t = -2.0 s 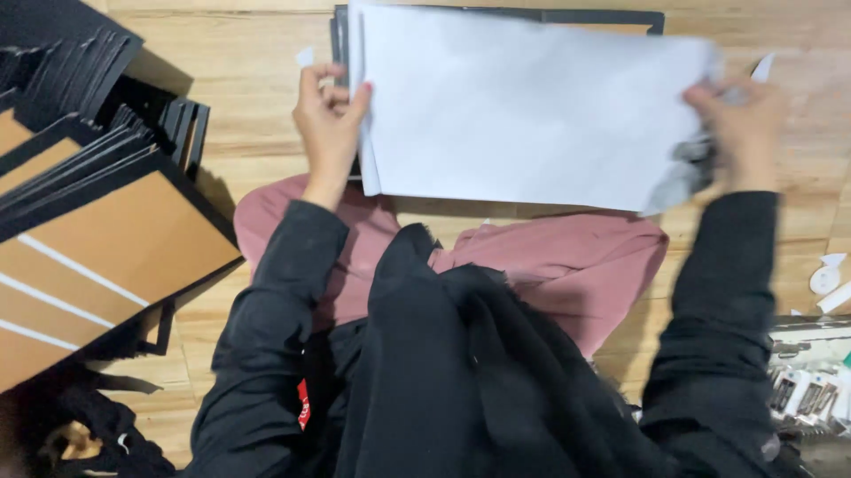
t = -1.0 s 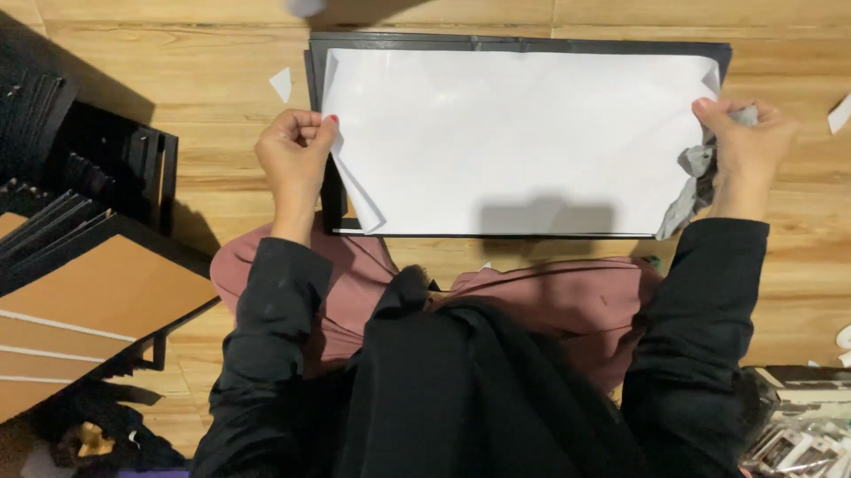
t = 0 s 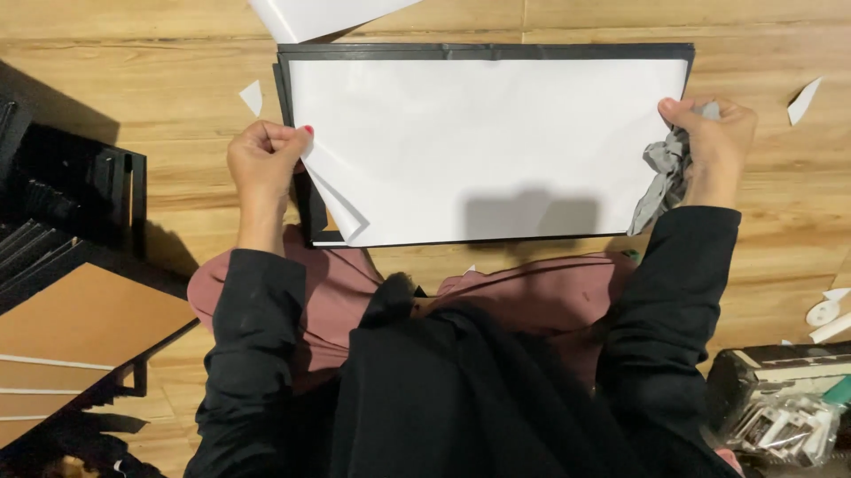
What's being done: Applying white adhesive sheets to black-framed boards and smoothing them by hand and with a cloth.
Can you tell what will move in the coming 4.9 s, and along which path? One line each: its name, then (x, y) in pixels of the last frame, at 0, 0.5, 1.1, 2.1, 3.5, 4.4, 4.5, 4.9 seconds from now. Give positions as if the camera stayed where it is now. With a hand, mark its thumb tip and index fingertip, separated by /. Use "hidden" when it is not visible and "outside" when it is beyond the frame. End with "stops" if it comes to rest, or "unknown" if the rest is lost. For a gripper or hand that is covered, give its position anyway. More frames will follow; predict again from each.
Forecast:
white adhesive sheet: (485, 149) (483, 151) (493, 142) (483, 151) (479, 141) (487, 139) (484, 136) (466, 137)
black-framed board: (485, 145) (485, 145) (485, 145) (485, 145) (485, 145) (485, 145) (485, 145) (466, 138)
grey cloth: (665, 170) (661, 171) (675, 171) (675, 178) (718, 212) (718, 212) (718, 212) (718, 227)
left hand: (303, 133)/(294, 143) (300, 132)/(291, 144) (309, 130)/(285, 144) (313, 139)/(306, 111) (343, 131)/(299, 92) (345, 80)/(296, 39) (371, 96)/(327, 51) (514, 102)/(484, 36)
right hand: (668, 108)/(684, 107) (663, 109)/(679, 110) (669, 101)/(684, 106) (677, 106)/(685, 105) (612, 139)/(655, 112) (649, 89)/(700, 63) (653, 79)/(728, 63) (685, 191)/(732, 174)

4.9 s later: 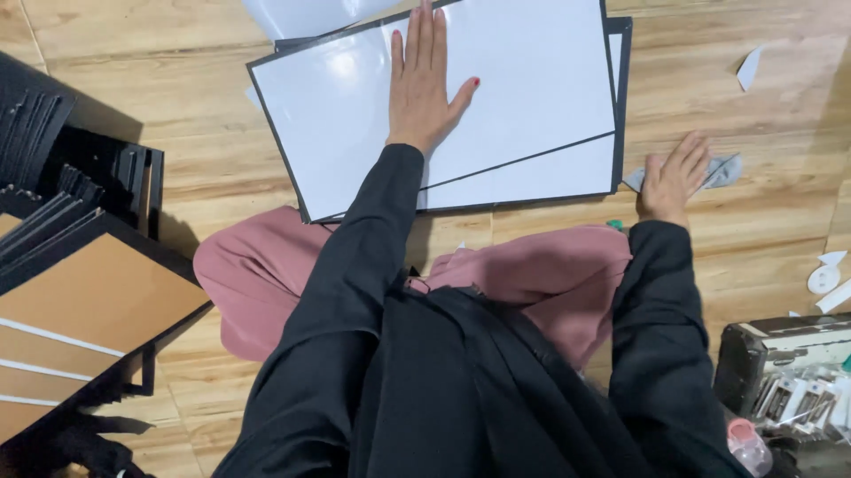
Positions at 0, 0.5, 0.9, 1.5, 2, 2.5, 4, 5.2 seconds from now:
white adhesive sheet: (436, 104) (440, 116) (424, 120) stops
black-framed board: (436, 104) (440, 115) (424, 120) stops
grey cloth: (685, 174) (524, 104) (544, 137) (396, 91) (317, 57) (356, 124) (448, 95) (547, 186)
left hand: (476, 71)/(442, 14) (474, 100)/(452, 39) (374, 67)/(330, 34) (388, 96)/(360, 48) (383, 95)/(350, 54) (379, 95)/(344, 52) (436, 124)/(426, 75) (333, 119)/(317, 75)
right hand: (655, 153)/(695, 132) (535, 107)/(560, 68) (540, 140)/(552, 105) (433, 110)/(419, 93) (380, 70)/(370, 61) (396, 148)/(378, 131) (482, 87)/(472, 85) (438, 185)/(483, 138)

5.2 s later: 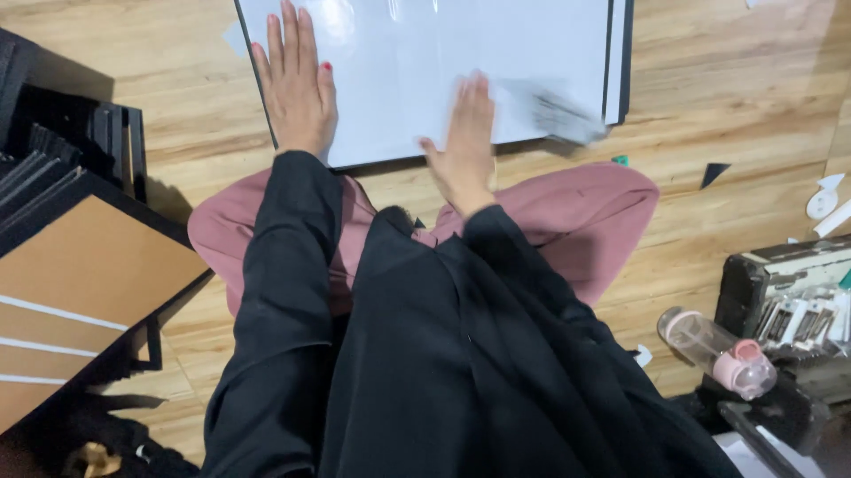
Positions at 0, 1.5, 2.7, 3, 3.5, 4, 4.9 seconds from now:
white adhesive sheet: (428, 60) (428, 60) (428, 60) (428, 60) (451, 61) (471, 53) (465, 41)
black-framed board: (428, 60) (428, 60) (428, 60) (428, 60) (451, 61) (471, 53) (465, 41)
grey cloth: (558, 113) (538, 23) (334, 38) (295, 130) (359, 76) (434, 14) outside
left hand: (322, 64)/(302, 10) (328, 60)/(295, 4) (264, 13)/(281, 13) (253, 2)/(264, 5) (299, 56)/(248, 24) (417, 161)/(411, 101) (408, 172)/(401, 115)
right hand: (437, 132)/(483, 75) (537, 52)/(536, 15) (289, 93)/(283, 21) (268, 188)/(257, 156) (507, 138)/(525, 89) (391, 66)/(388, 5) (255, 61)/outside

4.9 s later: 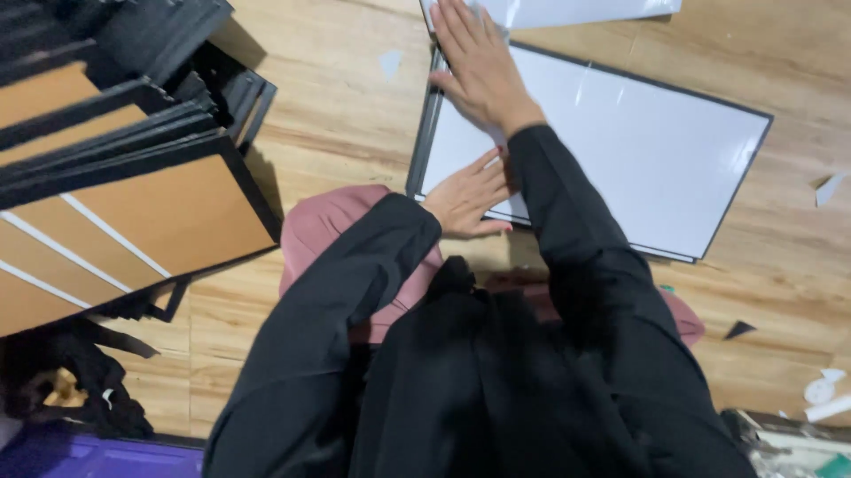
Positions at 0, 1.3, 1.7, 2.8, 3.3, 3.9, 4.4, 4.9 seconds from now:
grey cloth: (489, 46) hidden (737, 261) (711, 331) stops
left hand: (512, 227)/(526, 176) (509, 246)/(544, 183) (500, 237)/(529, 177) (721, 376)/(778, 363) (722, 365)/(752, 349) (728, 351)/(762, 336) (661, 274)/(690, 250) (480, 207)/(482, 171)
right hand: (428, 82)/(436, 14) (752, 193)/(765, 190) (773, 268)/(765, 253) unknown

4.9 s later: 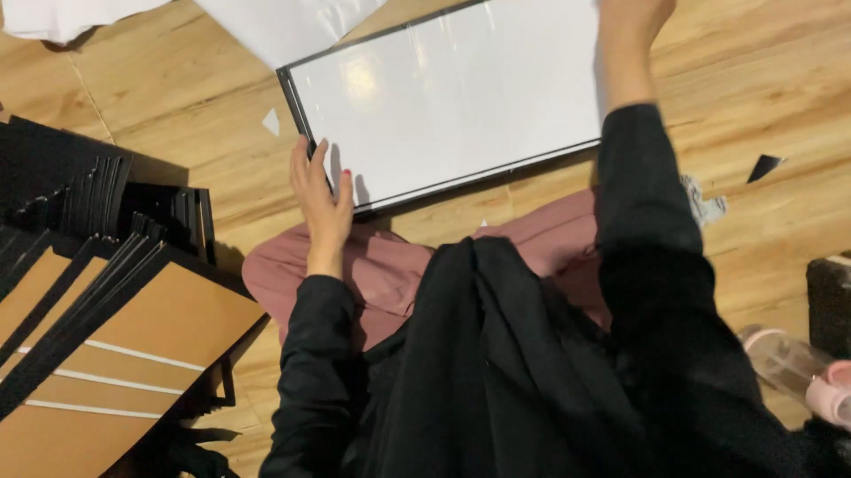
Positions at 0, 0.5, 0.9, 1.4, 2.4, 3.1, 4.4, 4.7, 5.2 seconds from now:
grey cloth: (703, 203) (703, 203) (704, 237) (583, 218) (284, 170) (254, 71) (424, 120) (419, 74) outside
left hand: (344, 172)/(323, 142) (343, 177)/(305, 151) (335, 190)/(295, 167) (340, 189)/(296, 169) (324, 182)/(281, 163) (326, 178)/(287, 159) (391, 124)/(368, 84) (382, 123)/(350, 84) (400, 115)/(375, 66)
right hand: outside (747, 203)/(755, 203) (700, 235)/(721, 220) (617, 115)/(619, 77) (303, 169)/(279, 157) (266, 75)/(253, 73) (420, 129)/(410, 123) (411, 109)/(404, 98) (421, 11)/outside

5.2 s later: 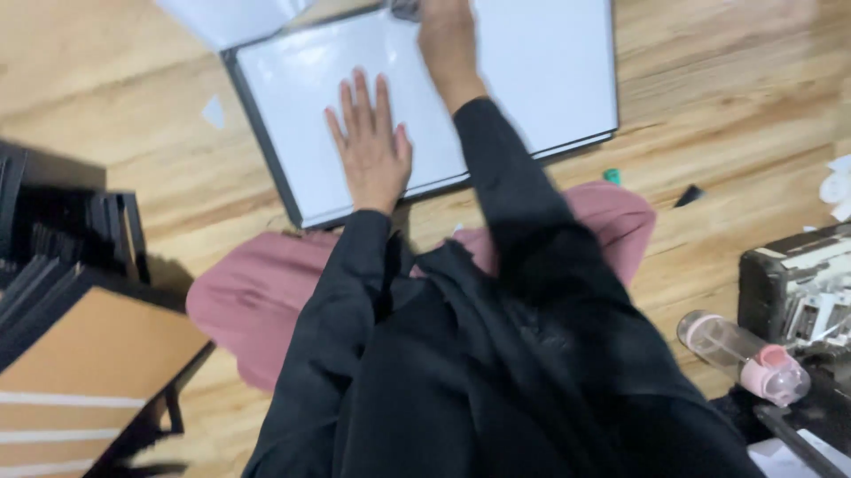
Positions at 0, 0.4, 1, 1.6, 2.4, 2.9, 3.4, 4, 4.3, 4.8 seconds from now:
grey cloth: (406, 9) (457, 114) (480, 215) (553, 201) (644, 183) stops
black-framed board: (60, 396) (60, 396) (60, 396) (60, 396) (60, 396) (60, 396) (20, 426) (55, 422) (245, 296) (397, 141)
left hand: (401, 135)/(379, 84) (437, 133)/(418, 83) (457, 152)/(441, 110) (581, 403)/(616, 404) (184, 361)/(164, 347) (17, 382)/(35, 387) (50, 345)/outside (14, 447)/outside (145, 371)/(47, 406) (212, 216)/(144, 196)
right hand: (426, 28)/(417, 4) (469, 108)/(463, 115) (492, 210)/(501, 191) (610, 338)/(589, 310) (680, 236)/(669, 238) (383, 303)/(397, 302) (155, 307)/(135, 285) (92, 405)/(47, 416) (338, 277)/(326, 263) (590, 74)/(596, 60)

